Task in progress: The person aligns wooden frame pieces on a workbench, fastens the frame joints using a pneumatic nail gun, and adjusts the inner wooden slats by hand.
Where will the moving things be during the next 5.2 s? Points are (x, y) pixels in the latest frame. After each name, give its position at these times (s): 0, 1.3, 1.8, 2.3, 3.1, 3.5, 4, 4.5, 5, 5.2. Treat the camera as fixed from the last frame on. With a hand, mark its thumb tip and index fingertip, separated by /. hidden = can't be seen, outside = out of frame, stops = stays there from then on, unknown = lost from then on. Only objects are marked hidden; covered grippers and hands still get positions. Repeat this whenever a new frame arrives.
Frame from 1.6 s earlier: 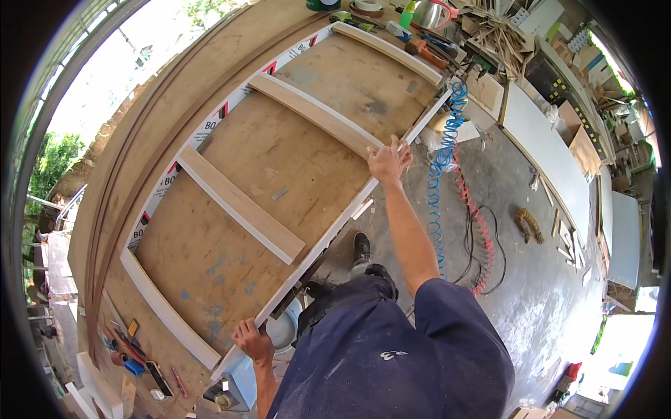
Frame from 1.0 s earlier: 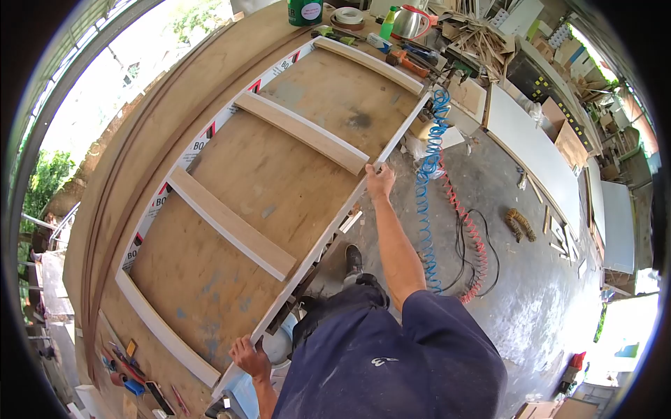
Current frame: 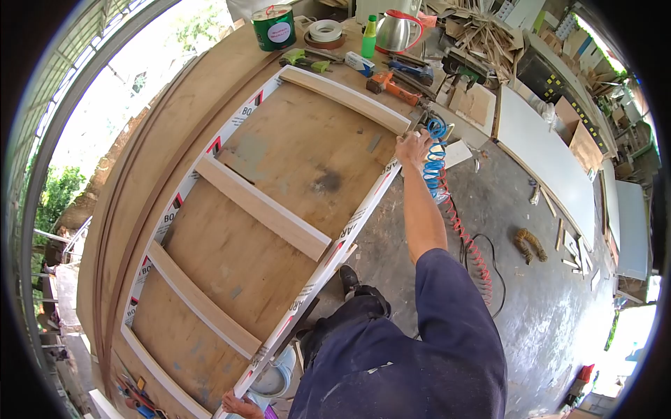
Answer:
long white side board: (306, 296) (303, 294) (303, 287) (303, 288) (370, 222) (376, 200) (375, 189) stops
left hand: (242, 390)/(233, 392) (232, 387)/(222, 388) (233, 386)/(224, 383) (183, 372)/(188, 375) (407, 130)/(407, 126) (407, 129)/(408, 125) (409, 128)/(409, 125) (409, 130)/(407, 125) stops
right hand: (401, 139)/(408, 135) (391, 149)/(407, 144) (384, 154)/(408, 139) (384, 152)/(407, 137) (384, 158)/(410, 140) (385, 157)/(410, 138) (386, 157)/(409, 139) stops

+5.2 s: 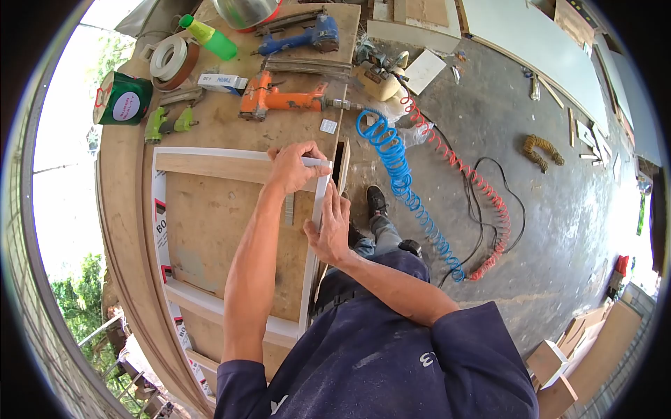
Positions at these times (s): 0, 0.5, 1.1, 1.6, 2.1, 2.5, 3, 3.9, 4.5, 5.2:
orange pneumatic nail gun: (274, 97) (274, 97) (275, 93) (417, 159) (387, 187) stops
blue coiled air hose: (398, 176) (398, 176) (395, 148) (389, 263) (379, 276) (378, 272) stops
left hand: (329, 173)/(319, 165) (328, 172)/(318, 163) (327, 173)/(318, 164) (327, 173)/(319, 163) (328, 171)/(320, 163) (328, 172)/(321, 163) (328, 172)/(320, 163) (329, 174)/(321, 162) (333, 186)/(322, 157) (330, 185)/(318, 150)
right hand: (311, 222)/(330, 185) (337, 134)/(338, 123) (300, 109)/(302, 92) (402, 183)/(396, 171) (380, 210)/(382, 214) (378, 208)/(381, 212) (376, 207)/(379, 212) (376, 211)/(374, 210) (377, 211)/(367, 203) (379, 212)/(367, 203)

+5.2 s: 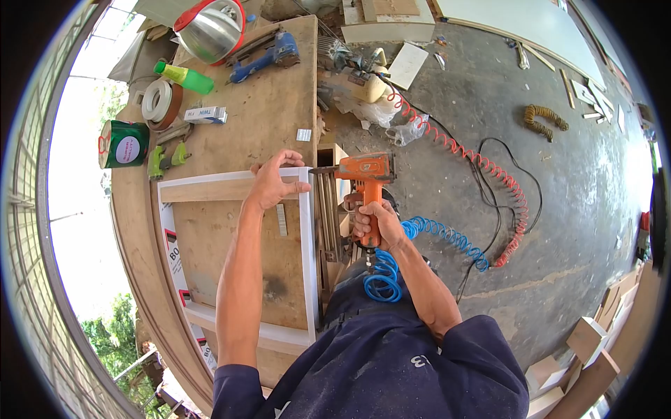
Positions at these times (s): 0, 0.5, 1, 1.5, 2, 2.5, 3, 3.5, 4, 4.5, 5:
orange pneumatic nail gun: (367, 180) (371, 187) (365, 202) (366, 208) (365, 208) (366, 207) (365, 204) (366, 196) (366, 192) (366, 196) (367, 202)
blue coiled air hose: (385, 272) (386, 278) (381, 290) (377, 296) (376, 296) (378, 295) (377, 293) (376, 286) (377, 283) (378, 285) (382, 290)
left hand: (311, 190)/(296, 159) (300, 205)/(291, 165) (275, 189)/(287, 161) (274, 190)/(286, 160) (277, 193)/(285, 160) stops
right hand: (362, 207)/(350, 201) (367, 214)/(356, 209) (362, 229)/(350, 219) (361, 235)/(349, 227) (361, 235)/(349, 225) (360, 235)/(349, 225) (360, 232)/(348, 220) (360, 221)/(349, 211) (359, 218)/(350, 209) (361, 223)/(349, 212) (362, 230)/(355, 223)

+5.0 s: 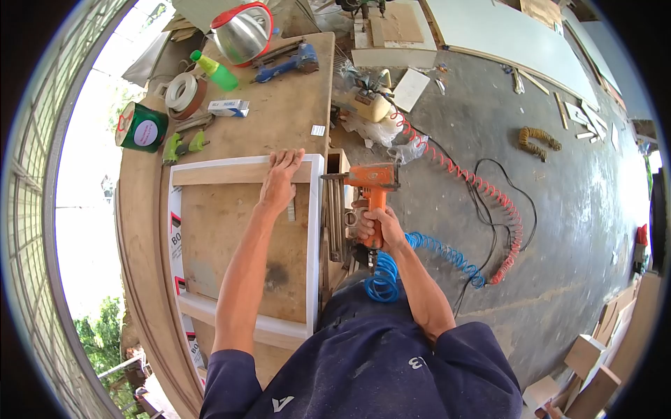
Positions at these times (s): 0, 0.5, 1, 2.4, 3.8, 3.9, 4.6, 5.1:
orange pneumatic nail gun: (372, 189) (430, 212) (430, 227) (359, 339) stops
blue coiled air hose: (385, 274) (406, 283) (412, 291) (367, 390) (363, 393) stops
left hand: (291, 184)/(302, 150) (263, 254)/(257, 242) (294, 346)/(288, 343) (306, 344)/(301, 341) (307, 342)/(308, 340) stops
right hand: (367, 214)/(360, 208) (424, 224)/(419, 221) (425, 234)/(417, 228) (358, 355)/(346, 344) stops

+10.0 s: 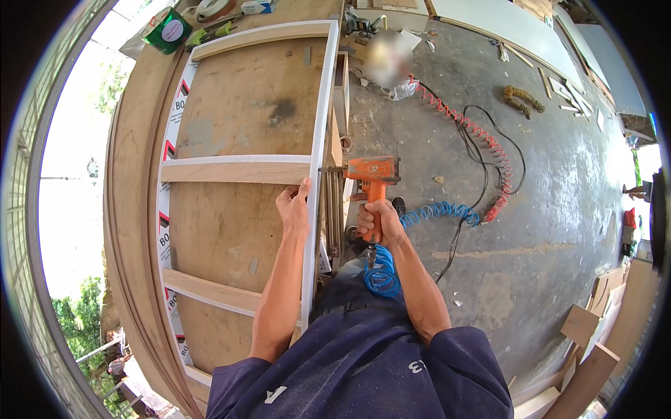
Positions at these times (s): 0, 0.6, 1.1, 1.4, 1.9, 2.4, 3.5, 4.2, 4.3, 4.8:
orange pneumatic nail gun: (371, 182) (371, 183) (400, 170) (380, 188) (368, 192) hidden (368, 197) (420, 167) (431, 157) (501, 69)
blue coiled air hose: (382, 271) (383, 271) (394, 257) (382, 268) (376, 270) hidden (377, 273) (403, 266) (411, 257) (463, 153)
left hand: (308, 179)/(308, 185) (306, 179)/(308, 183) (305, 180)/(306, 183) (304, 184)/(305, 184) (302, 183)/(306, 188) (301, 185)/(304, 192) (291, 188)/(298, 186) (389, 232)/(379, 194) (397, 220)/(389, 179) (443, 123)/(437, 103)
right hand: (368, 206)/(355, 198) (369, 207)/(355, 201) (393, 190)/(379, 184) (376, 210)/(362, 202) (364, 214)/(351, 207) unknown

